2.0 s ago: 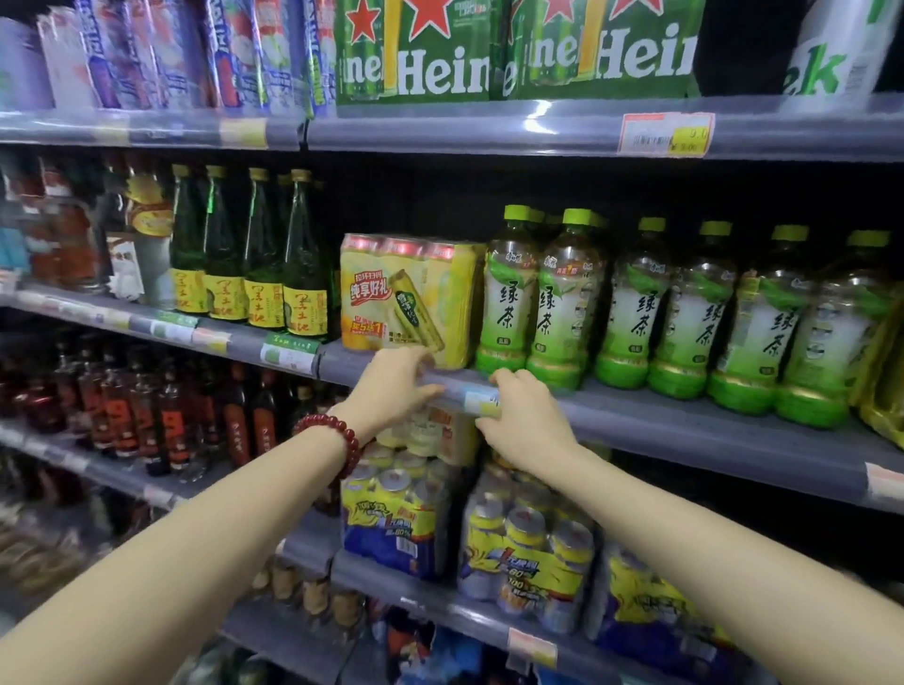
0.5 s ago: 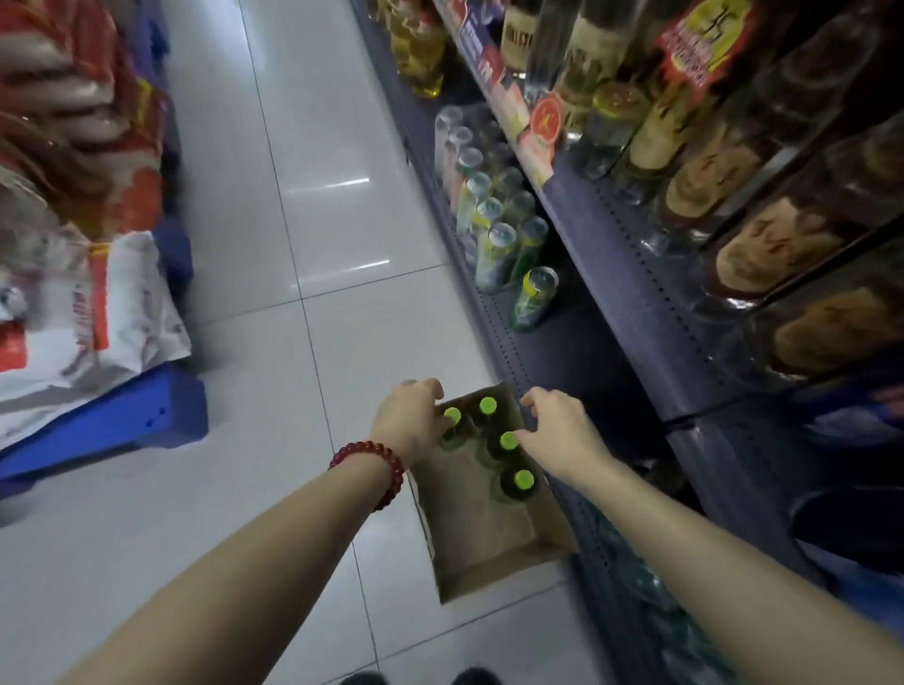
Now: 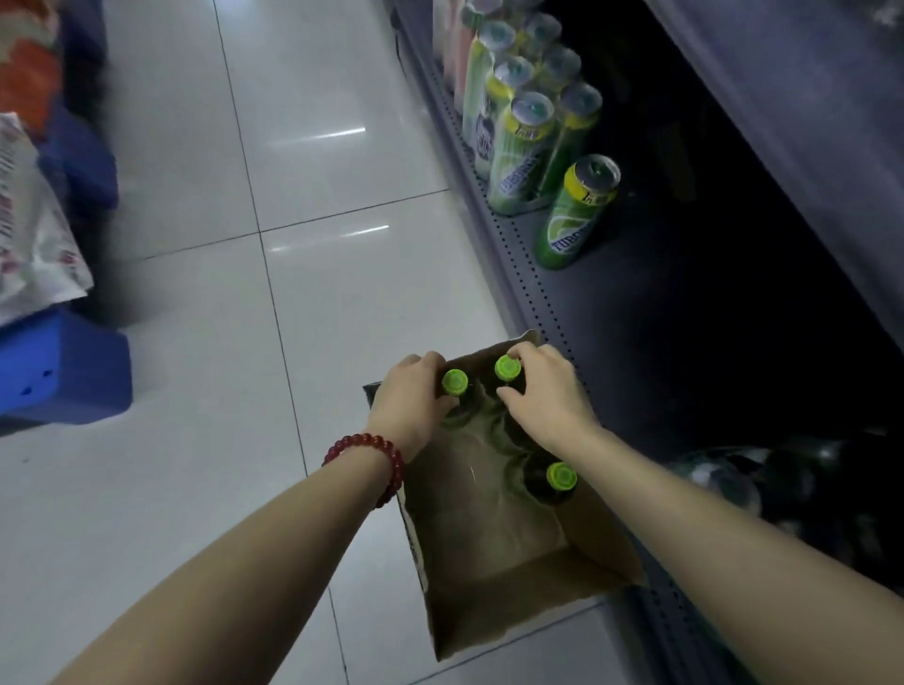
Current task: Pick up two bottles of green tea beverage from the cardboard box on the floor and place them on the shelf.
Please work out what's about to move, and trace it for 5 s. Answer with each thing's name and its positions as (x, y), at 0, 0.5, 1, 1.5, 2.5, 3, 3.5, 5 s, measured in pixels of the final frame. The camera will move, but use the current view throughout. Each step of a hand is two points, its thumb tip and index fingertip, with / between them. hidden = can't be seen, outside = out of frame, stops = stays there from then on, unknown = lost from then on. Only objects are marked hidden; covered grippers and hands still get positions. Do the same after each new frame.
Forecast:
left hand: (453, 394)/(445, 369) (476, 396)/(465, 364) (472, 376)/(460, 357) unknown
right hand: (499, 380)/(510, 345) (499, 377)/(505, 347) (496, 361)/(501, 345) unknown

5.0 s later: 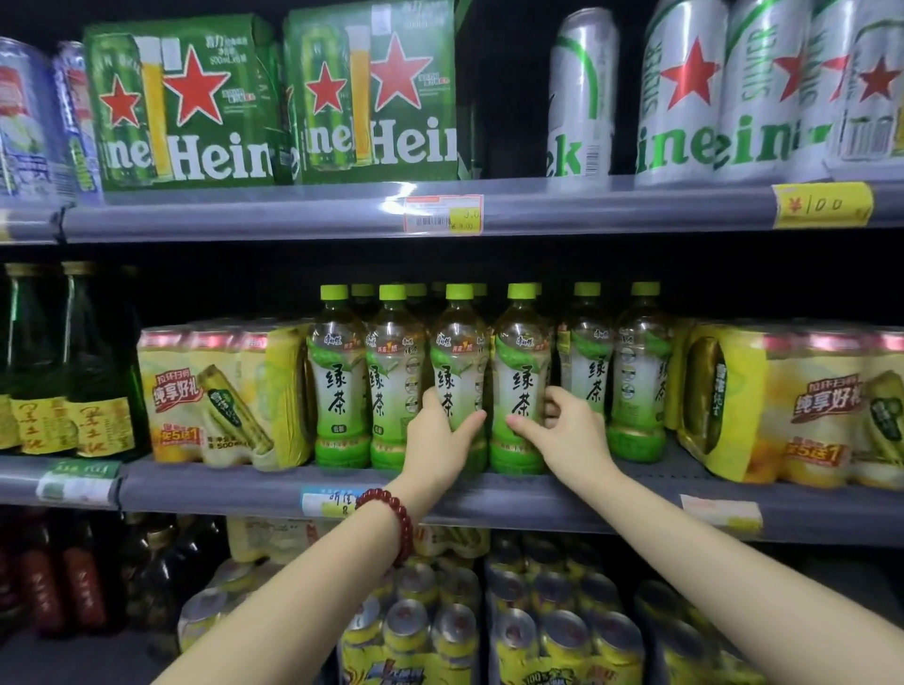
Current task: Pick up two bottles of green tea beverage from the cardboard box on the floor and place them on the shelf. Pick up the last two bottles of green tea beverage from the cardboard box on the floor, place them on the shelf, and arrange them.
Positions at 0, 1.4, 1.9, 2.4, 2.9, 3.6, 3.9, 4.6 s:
left hand: (483, 407)/(446, 388) (296, 526)/(297, 514) outside outside outside outside outside outside
right hand: (501, 416)/(532, 388) (341, 517)/(361, 493) outside outside outside outside outside outside

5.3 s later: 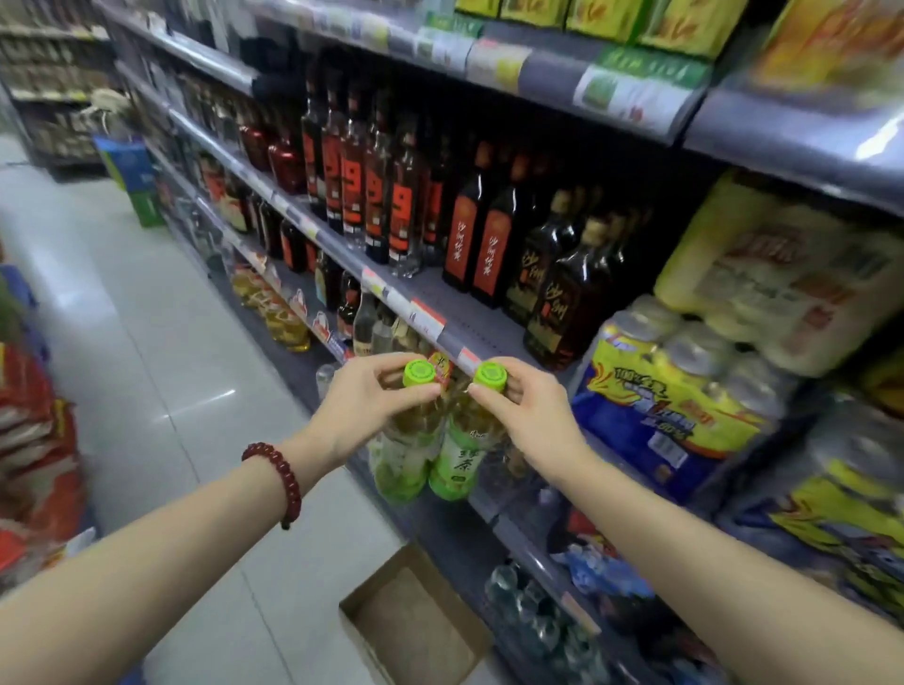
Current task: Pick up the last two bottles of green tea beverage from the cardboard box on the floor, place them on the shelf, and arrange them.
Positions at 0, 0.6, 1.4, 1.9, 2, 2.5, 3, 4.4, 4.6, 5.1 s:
green tea bottle with green cap: (407, 434) outside hidden hidden hidden hidden hidden hidden hidden hidden
green tea bottle with green cap: (468, 434) outside hidden hidden hidden hidden hidden hidden hidden hidden
left hand: (439, 393)/(440, 371) outside unknown
right hand: (468, 384)/(470, 376) outside unknown

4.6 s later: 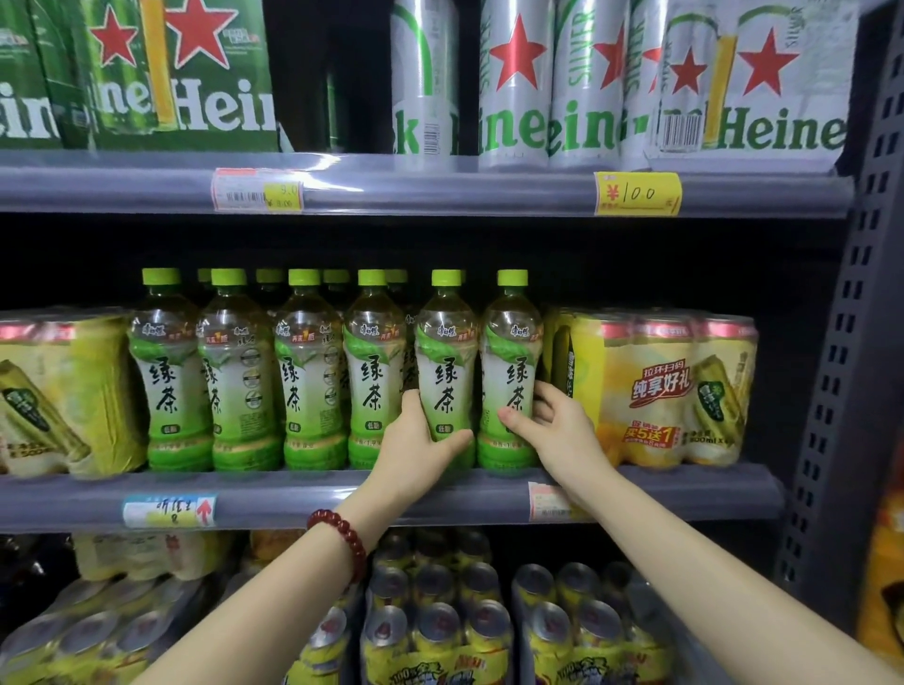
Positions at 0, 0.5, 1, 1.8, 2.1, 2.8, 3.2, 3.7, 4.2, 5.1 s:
green tea bottle with green cap: (374, 369) (374, 369) (374, 369) (356, 370) (372, 369) stops
left hand: (471, 427)/(439, 404) (468, 421)/(400, 380) (445, 425)/(412, 394) (308, 420)/(274, 370) (318, 418)/(286, 384) (328, 431)/(281, 384) (330, 436)/(286, 390) (293, 458)/(282, 407) (161, 444)/(152, 400) (186, 424)/(167, 383)
right hand: (496, 411)/(510, 381) (494, 415)/(508, 390) (499, 425)/(525, 422) (342, 403)/(380, 374) (340, 411)/(404, 382) (353, 412)/(396, 396) (347, 424)/(411, 382) (354, 462)/(379, 438) (220, 449)/(251, 420) (197, 398)/(267, 377)

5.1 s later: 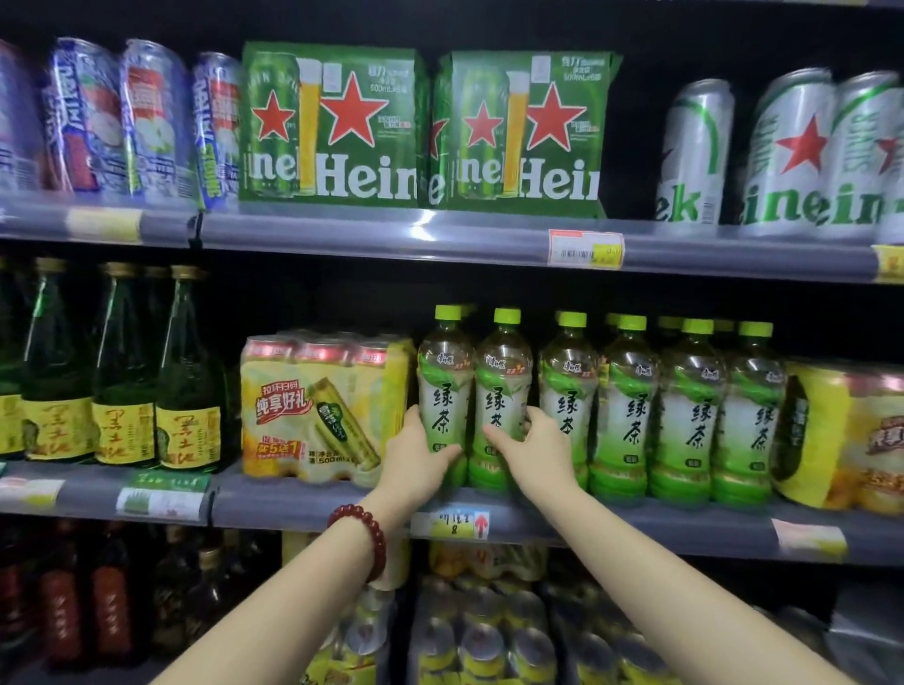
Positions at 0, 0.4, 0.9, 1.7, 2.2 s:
right hand: (479, 421)/(515, 405) (477, 431)/(504, 422) (486, 428)/(513, 417) (481, 430)/(529, 400) (494, 445)/(513, 427)

